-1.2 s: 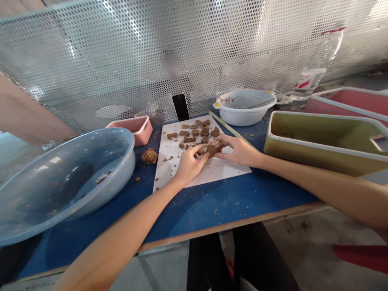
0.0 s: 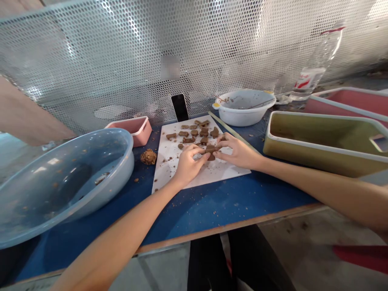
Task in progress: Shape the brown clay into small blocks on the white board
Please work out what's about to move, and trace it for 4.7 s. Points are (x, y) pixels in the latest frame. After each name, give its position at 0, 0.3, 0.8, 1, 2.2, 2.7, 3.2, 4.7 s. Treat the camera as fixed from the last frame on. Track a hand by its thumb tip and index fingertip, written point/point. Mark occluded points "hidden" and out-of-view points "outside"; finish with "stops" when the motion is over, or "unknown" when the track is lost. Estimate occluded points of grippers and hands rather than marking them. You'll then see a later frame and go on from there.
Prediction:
brown clay block: (210, 153) (211, 153) (211, 153) (211, 153) (213, 159) (214, 163) stops
left hand: (209, 153)/(208, 155) (210, 151)/(208, 155) (210, 151)/(208, 156) (209, 151)/(208, 155) (211, 155)/(211, 157) (203, 152)/(207, 151) (213, 167)/(211, 162) (176, 145)/(177, 145)
right hand: (212, 155)/(216, 154) (212, 154)/(217, 154) (213, 155)/(217, 155) (213, 158)/(215, 156) (214, 154)/(217, 155) (215, 158)/(224, 158) (215, 164)/(214, 161) (215, 155)/(212, 154)

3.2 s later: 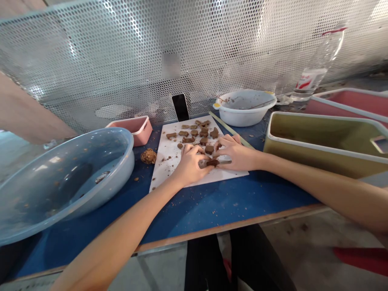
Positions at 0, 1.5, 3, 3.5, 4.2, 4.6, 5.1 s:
left hand: (213, 167)/(211, 162) (176, 145)/(178, 145) (207, 150)/(207, 160) (199, 158)/(201, 155) (213, 167)/(213, 166) (213, 167)/(212, 165) (218, 166)/(217, 164)
right hand: (215, 164)/(214, 161) (215, 155)/(213, 154) (213, 159)/(211, 150) (214, 166)/(214, 160) (216, 165)/(220, 163) (217, 163)/(218, 161) (223, 162)/(219, 163)

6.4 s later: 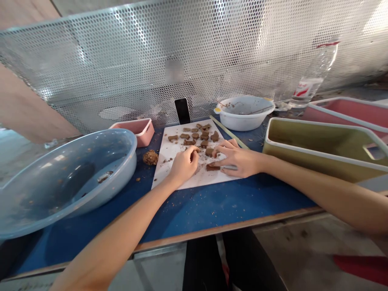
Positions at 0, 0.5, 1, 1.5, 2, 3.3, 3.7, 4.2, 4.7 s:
left hand: (195, 153)/(200, 152) (195, 154)/(200, 153) (195, 154)/(200, 153) (184, 150)/(188, 149) (177, 148)/(181, 144) (179, 147)/(184, 144) (201, 153)/(202, 153) (211, 170)/(212, 166) (212, 169)/(211, 166)
right hand: (221, 169)/(210, 169) (220, 172)/(208, 169) (219, 173)/(207, 172) (217, 174)/(206, 170) (218, 175)/(207, 172) (224, 168)/(219, 170) (220, 166)/(215, 163) (214, 168)/(214, 165) (214, 168)/(215, 167)

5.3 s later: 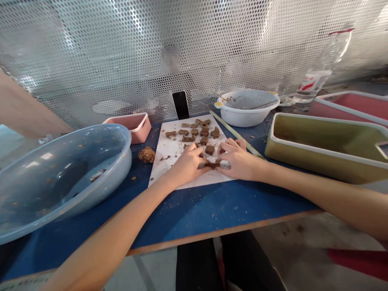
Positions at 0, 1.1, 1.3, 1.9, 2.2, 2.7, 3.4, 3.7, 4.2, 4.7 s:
left hand: (211, 169)/(211, 168) (209, 168)/(209, 169) (209, 169)/(208, 167) (202, 156)/(208, 153) (198, 155)/(206, 153) (197, 155)/(205, 154) (198, 157)/(205, 158) (198, 158)/(204, 159) (208, 168)/(215, 161) (213, 174)/(217, 165)
right hand: (214, 166)/(219, 165) (213, 166)/(214, 166) (212, 166)/(213, 165) (218, 170)/(211, 168) (220, 169)/(215, 170) (221, 169)/(212, 169) (213, 170)/(211, 167) (216, 168)/(208, 168) (220, 178)/(215, 170) (218, 179)/(215, 175)

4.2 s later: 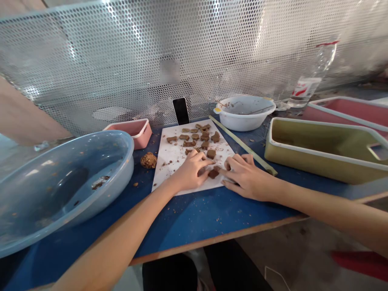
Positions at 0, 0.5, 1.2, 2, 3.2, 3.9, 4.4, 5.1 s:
left hand: (210, 171)/(216, 165) (216, 178)/(218, 168) (214, 179)/(218, 167) (214, 177)/(217, 164) (215, 175)/(212, 170) (214, 175)/(213, 171) (213, 175)/(211, 173) (215, 175)/(213, 169)
right hand: (222, 182)/(217, 173) (220, 182)/(217, 178) (221, 179)/(218, 179) (223, 171)/(215, 166) (219, 173)/(218, 169) (219, 173)/(217, 171) (220, 172)/(220, 172) (220, 174)/(220, 170)

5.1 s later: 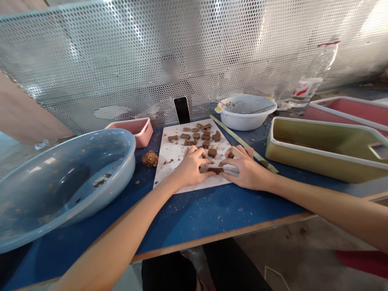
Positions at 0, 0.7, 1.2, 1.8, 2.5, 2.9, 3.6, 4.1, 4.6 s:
left hand: (216, 174)/(214, 168) (212, 171)/(213, 168) (200, 170)/(209, 177) stops

